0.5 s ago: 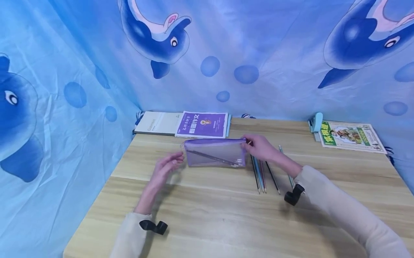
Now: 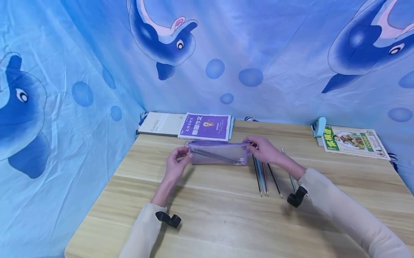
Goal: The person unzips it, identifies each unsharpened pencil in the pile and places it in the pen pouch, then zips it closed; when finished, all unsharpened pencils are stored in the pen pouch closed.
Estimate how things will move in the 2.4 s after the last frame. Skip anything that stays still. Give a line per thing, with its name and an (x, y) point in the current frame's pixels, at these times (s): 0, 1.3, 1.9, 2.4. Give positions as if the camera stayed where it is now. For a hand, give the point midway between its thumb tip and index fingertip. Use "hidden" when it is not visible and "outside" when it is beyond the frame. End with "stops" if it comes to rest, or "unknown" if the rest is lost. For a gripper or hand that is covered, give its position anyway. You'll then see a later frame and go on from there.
purple mesh pen pouch: (219, 153) (222, 157) (211, 157) hidden
left hand: (186, 152) (190, 156) (179, 155) unknown
right hand: (242, 147) (185, 150) (222, 142) unknown

